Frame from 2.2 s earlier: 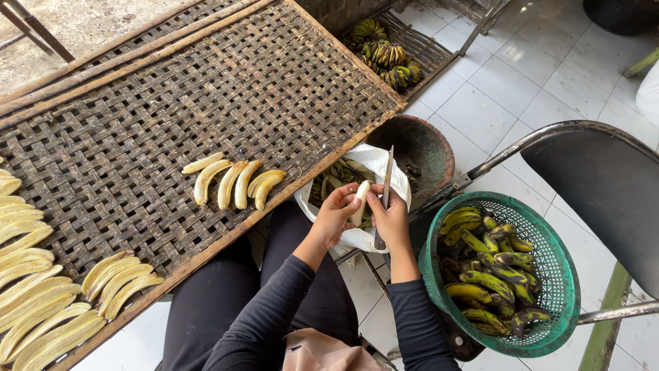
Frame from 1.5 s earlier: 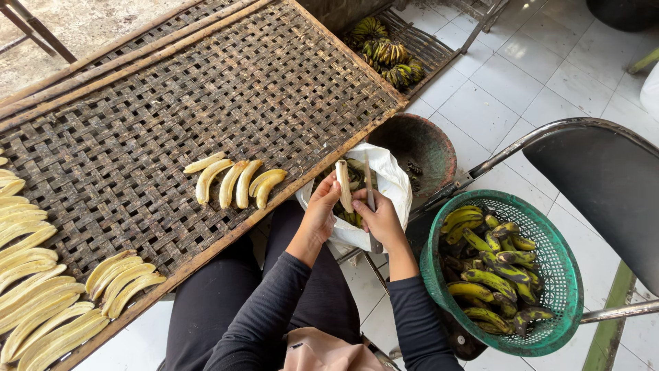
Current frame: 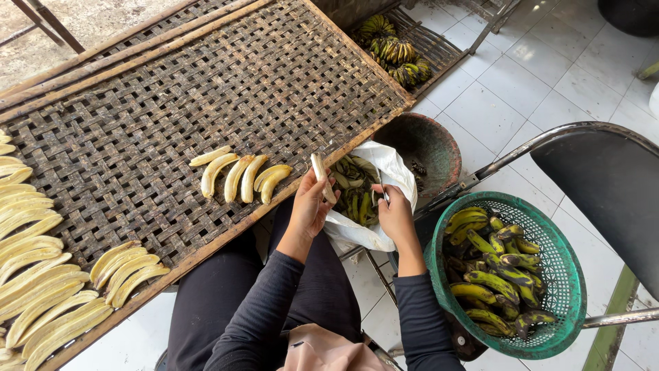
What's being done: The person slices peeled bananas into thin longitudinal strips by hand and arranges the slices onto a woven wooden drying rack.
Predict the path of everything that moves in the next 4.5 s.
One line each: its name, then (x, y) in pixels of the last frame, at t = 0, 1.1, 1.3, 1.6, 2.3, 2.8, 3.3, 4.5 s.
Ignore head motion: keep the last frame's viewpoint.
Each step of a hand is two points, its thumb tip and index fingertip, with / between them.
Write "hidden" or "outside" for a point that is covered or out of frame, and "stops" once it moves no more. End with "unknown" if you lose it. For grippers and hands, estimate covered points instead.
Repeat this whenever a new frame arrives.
knife: (385, 196) (373, 202) (364, 223) (349, 220) (349, 220) (348, 217) (356, 213) (459, 203)
peeled banana: (322, 178) (333, 191) (339, 189) (339, 187) (338, 188) (339, 199) (350, 202) (226, 165)
left hand: (325, 178)/(321, 163) (316, 166)/(329, 159) (323, 164)/(334, 156) (324, 162)/(336, 156) (324, 164)/(336, 153) (328, 172)/(339, 161) (338, 177)/(349, 166) (235, 173)/(238, 174)
right hand: (378, 195)/(376, 187) (379, 214)/(376, 189) (366, 233)/(362, 203) (356, 235)/(354, 205) (356, 234)/(353, 206) (354, 231)/(351, 203) (358, 225)/(357, 197) (455, 228)/(481, 208)

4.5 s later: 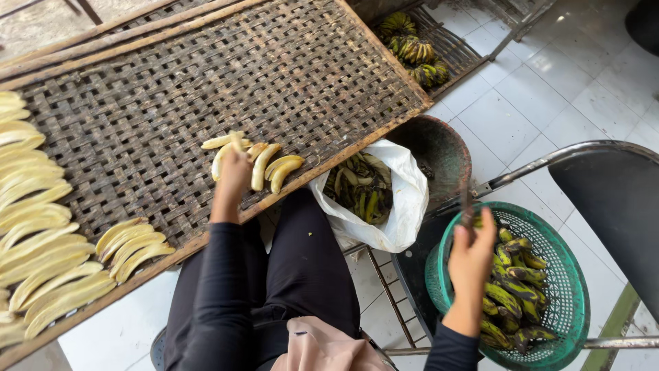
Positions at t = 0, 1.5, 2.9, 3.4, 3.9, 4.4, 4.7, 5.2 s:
knife: (466, 204) (329, 231) (430, 217) (436, 214) (425, 226) (409, 228) (409, 235) (397, 243)
peeled banana: (237, 145) (119, 195) (113, 217) stops
banana slice: (218, 141) (218, 141) (218, 141) (218, 138) (111, 200) (104, 205) stops
left hand: (244, 155)/(246, 156) (123, 202)/(116, 195) (186, 154)/(199, 134) (210, 143)/(213, 137) (96, 200)/(100, 192) (195, 151)/(205, 135) (221, 142)/(221, 135) (227, 153)/(225, 144)
right hand: (460, 229)/(488, 210) (319, 237)/(318, 220) (420, 227)/(433, 199) (422, 227)/(437, 203) (415, 235)/(423, 213) (400, 238)/(407, 215) (398, 246)/(403, 225) (386, 253)/(391, 232)

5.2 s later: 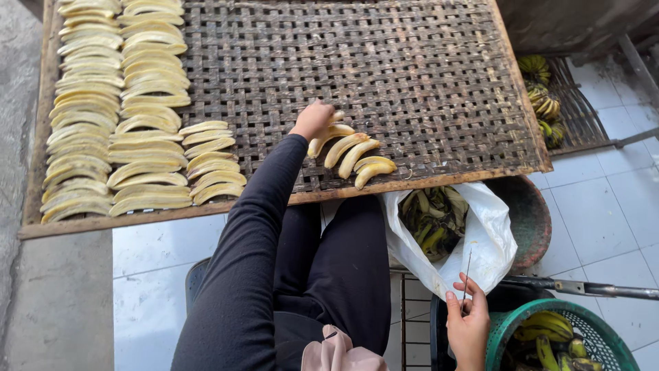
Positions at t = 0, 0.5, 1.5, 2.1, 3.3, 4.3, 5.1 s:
knife: (464, 291) (445, 286) outside (525, 350) (482, 252) (514, 224) (499, 223)
banana slice: (335, 116) (204, 108) hidden (214, 116) stops
small banana: hidden hidden hidden (551, 364) (451, 207) (456, 233) (449, 216)
left hand: (327, 124)/(329, 115) (198, 97)/(187, 97) (372, 152)/(376, 148) (430, 243)/(435, 238) (470, 223)/(457, 206) (438, 241)/(455, 243) (454, 228)/(456, 220)
right hand: (449, 294)/(462, 276) (432, 292)/(443, 273) outside outside/(538, 363) (477, 263)/(507, 240) (512, 231)/(516, 230) (492, 226)/(505, 214)

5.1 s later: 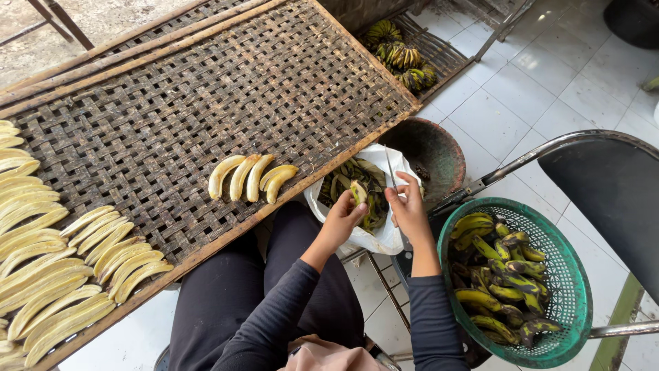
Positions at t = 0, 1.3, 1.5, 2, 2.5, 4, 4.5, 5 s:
knife: (393, 182) (434, 171) (425, 183) (382, 204) (353, 198) (225, 230) (254, 208) (304, 188)
small banana: (358, 197) (332, 192) (345, 195) (356, 198) (337, 194) (223, 234) (220, 221) (232, 215)
banana peel strip: hidden hidden hidden hidden hidden hidden (233, 202) (273, 199)
left hand: (365, 205)/(366, 197) (322, 182)/(329, 173) (339, 187)/(344, 176) (351, 193)/(349, 181) (329, 186)/(334, 175) (233, 221)/(217, 208) (217, 216)/(209, 196) (230, 211)/(224, 192)
right hand: (388, 188)/(396, 172) (427, 190)/(431, 175) (424, 197)/(427, 186) (367, 210)/(369, 196) (348, 206)/(350, 197) (231, 236)/(227, 225) (249, 207)/(249, 204) (293, 199)/(302, 180)

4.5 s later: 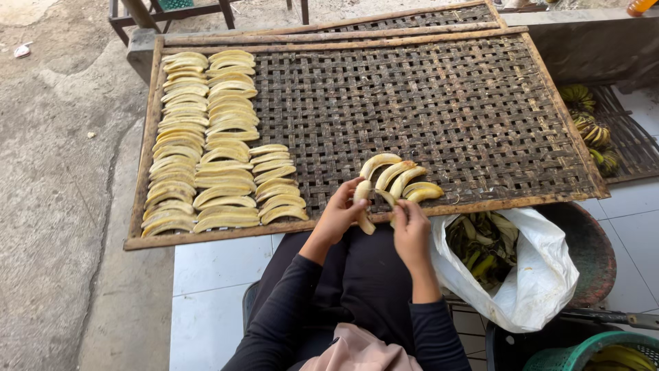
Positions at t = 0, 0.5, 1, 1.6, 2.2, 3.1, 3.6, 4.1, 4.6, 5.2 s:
knife: (402, 209) (450, 214) (413, 216) (366, 220) (347, 215) (366, 215) (376, 215) (386, 208) (409, 212) (355, 233)
small banana: (362, 205) (372, 186) (369, 171) (343, 167) (328, 160) (350, 174) (362, 183) (367, 193) (346, 175) (269, 122)
banana peel strip: (386, 196) (417, 210) (446, 223) hidden hidden hidden hidden hidden hidden hidden
left hand: (364, 200)/(363, 180) (375, 201)/(374, 182) (366, 187)/(360, 169) (331, 167)/(340, 159) (321, 166)/(330, 156) (340, 175)/(354, 170) (351, 184)/(367, 177) (378, 190)/(384, 183) (353, 197)/(355, 179) (266, 139)/(270, 130)
right hand: (399, 206)/(399, 204) (434, 218)/(449, 206) (454, 216)/(455, 212) (368, 223)/(369, 196) (354, 229)/(351, 203) (365, 222)/(364, 198) (372, 217)/(373, 191) (382, 216)/(391, 192) (408, 211)/(412, 196) (360, 219)/(340, 219)

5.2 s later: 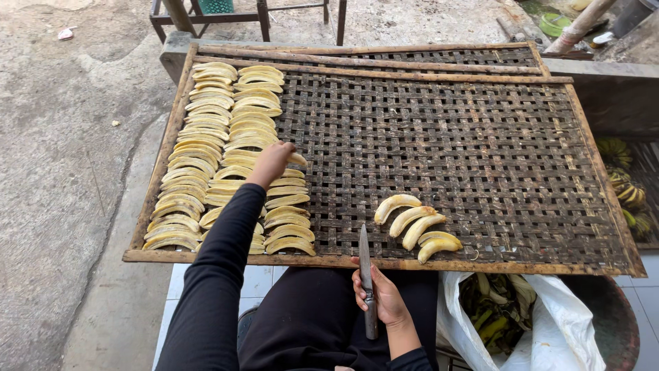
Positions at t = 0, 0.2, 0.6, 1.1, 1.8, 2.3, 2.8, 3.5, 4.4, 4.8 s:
knife: (367, 278) (365, 278) (364, 278) (364, 275) (364, 275) (364, 276) (363, 276) (364, 273) outside hidden
left hand: (286, 159)/(292, 150) (283, 156)/(291, 149) (284, 160)/(296, 151) (302, 141)/(302, 132) (285, 155)/(289, 147) (276, 155)/(281, 145) (267, 153)/(278, 148) (313, 152)/(312, 134) (418, 235)/(423, 222) (411, 232)/(415, 221)
right hand: (374, 264)/(352, 259) (371, 264)/(350, 259) (371, 262)/(350, 258) (372, 260)/(351, 256) (371, 261)/(351, 256) (371, 261)/(350, 256) (370, 260)/(350, 256) (373, 258)/(351, 253) outside unknown

